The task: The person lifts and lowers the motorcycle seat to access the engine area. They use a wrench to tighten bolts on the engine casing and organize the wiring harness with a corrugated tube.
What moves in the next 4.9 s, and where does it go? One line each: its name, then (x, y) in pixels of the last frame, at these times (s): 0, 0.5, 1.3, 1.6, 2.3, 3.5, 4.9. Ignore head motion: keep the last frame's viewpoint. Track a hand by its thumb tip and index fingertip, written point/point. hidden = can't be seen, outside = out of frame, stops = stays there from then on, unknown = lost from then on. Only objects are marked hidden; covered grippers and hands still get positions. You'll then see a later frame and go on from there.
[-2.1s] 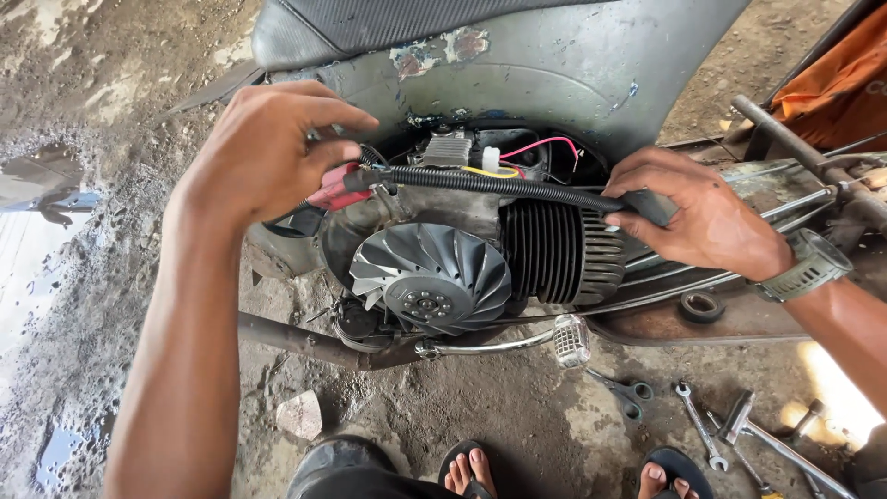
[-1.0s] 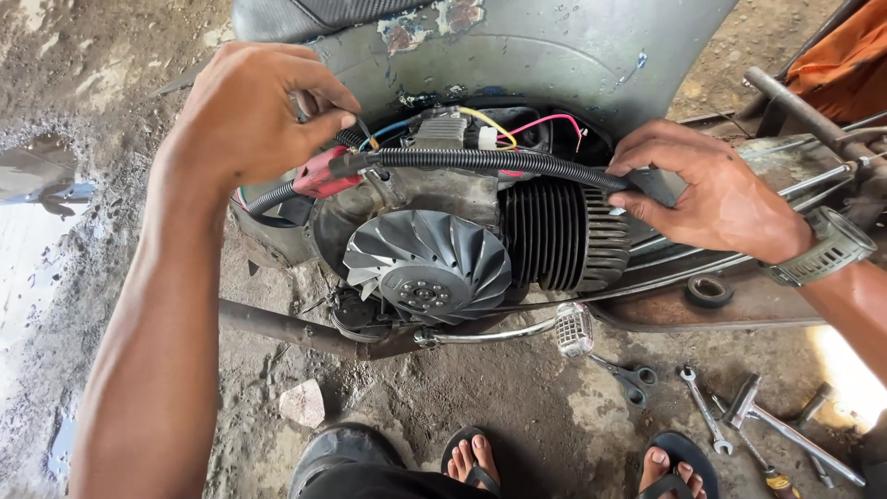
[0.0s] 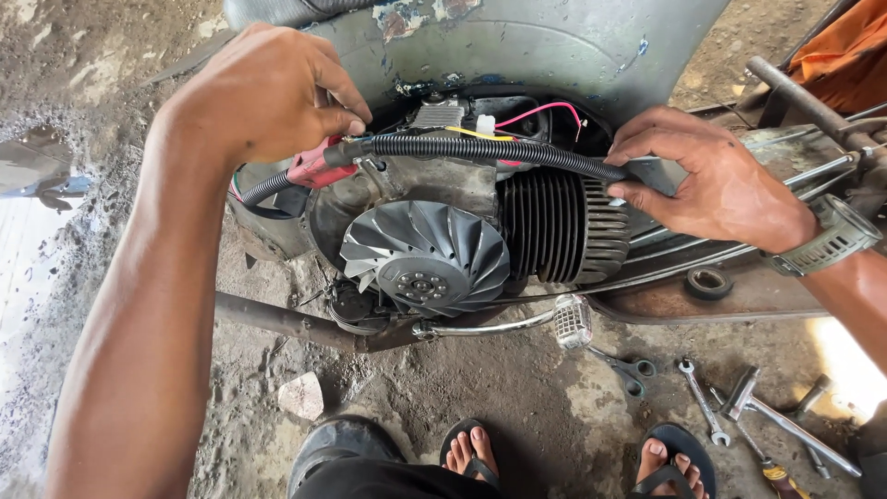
black corrugated wiring harness: (485, 148) (485, 145) (472, 142) (492, 149) (489, 145) (426, 122) (420, 96)
yellow-handled screwdriver: (765, 462) (765, 462) (765, 462) (765, 462) (748, 457) (495, 340) (368, 312)
left hand: (354, 124)/(361, 125) (347, 111)/(354, 112) (354, 120)/(361, 122) (367, 119)/(383, 115) (450, 166)/(458, 162) (329, 95)/(342, 101) (322, 90)/(334, 92)
right hand: (612, 191)/(611, 165) (615, 193)/(605, 157) (614, 191)/(606, 148) (692, 203)/(693, 162) (762, 482)/(783, 498) (477, 340)/(463, 339) (343, 262)/(325, 258)

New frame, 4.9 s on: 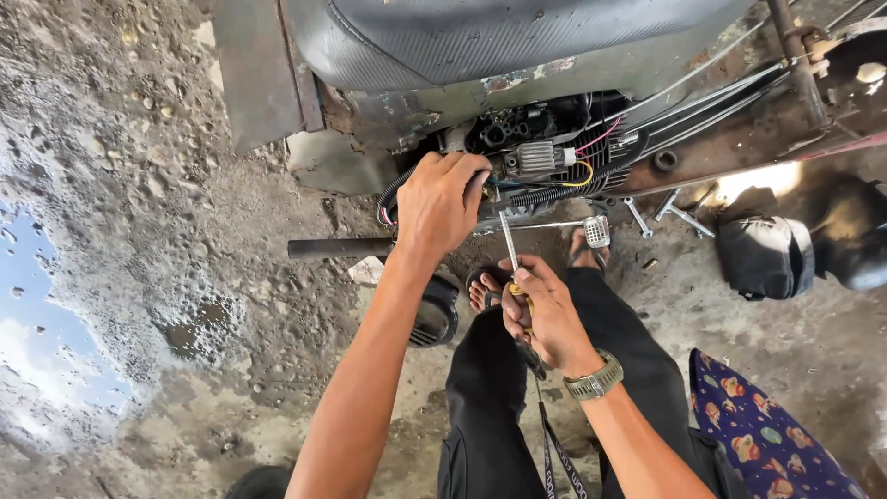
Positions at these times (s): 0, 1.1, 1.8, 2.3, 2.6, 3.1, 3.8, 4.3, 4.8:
right hand: (521, 271)/(502, 265) (524, 263)/(525, 252) (521, 284)/(500, 291) (497, 288)/(512, 282) (502, 278)/(511, 270) (504, 275)/(519, 259) (505, 277)/(518, 263) (515, 279)/(500, 281) (521, 272)/(534, 261)

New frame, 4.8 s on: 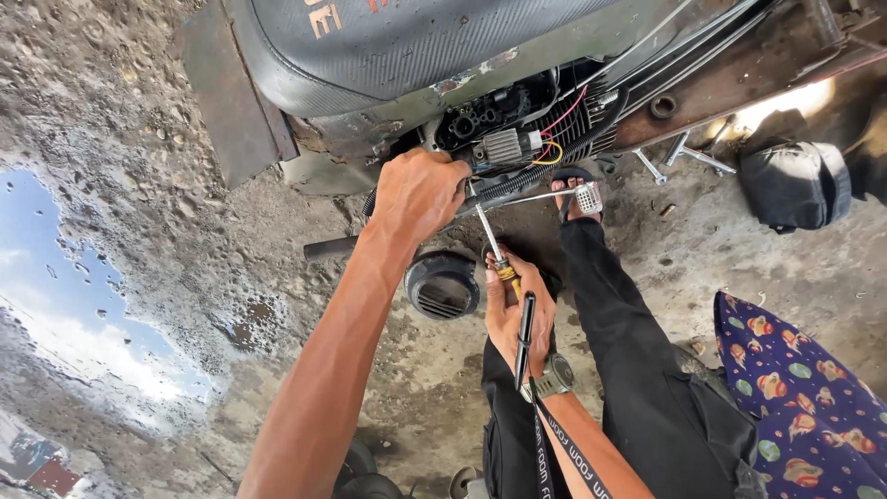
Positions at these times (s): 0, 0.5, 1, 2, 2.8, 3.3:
yellow-handled screwdriver: (500, 261) (499, 257) (498, 267) (597, 294) (643, 299) (653, 261)
left hand: (458, 182)/(462, 176) (459, 182)/(463, 176) (458, 183)/(460, 179) (421, 213)/(418, 190) (473, 203)/(460, 196) (525, 248)/(509, 237)
right hand: (493, 267)/(506, 253) (504, 265)/(497, 262) (506, 264)/(484, 264) (601, 302)/(594, 291) (643, 305)/(639, 294) (645, 262)/(653, 254)

